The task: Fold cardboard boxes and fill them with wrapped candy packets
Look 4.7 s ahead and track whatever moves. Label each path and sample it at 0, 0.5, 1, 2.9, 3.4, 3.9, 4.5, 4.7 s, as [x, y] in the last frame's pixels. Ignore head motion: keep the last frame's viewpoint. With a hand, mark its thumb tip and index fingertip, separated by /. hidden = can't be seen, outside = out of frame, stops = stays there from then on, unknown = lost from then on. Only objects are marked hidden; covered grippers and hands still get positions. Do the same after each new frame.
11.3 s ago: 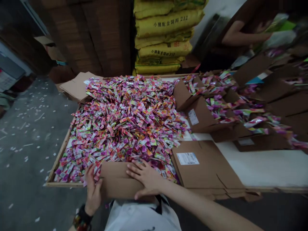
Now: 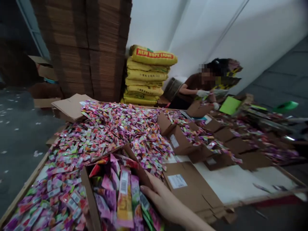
brown cardboard box with white label: [120, 192] [194, 205] [206, 182] hidden hidden hidden hidden hidden
brown cardboard box with white label: [192, 187] [192, 187] [192, 187] [175, 194] [174, 171] [158, 161] [148, 204] [146, 208]
right hand: [141, 186]/[135, 164] [233, 209]/[210, 192] [247, 181]/[224, 175] unknown

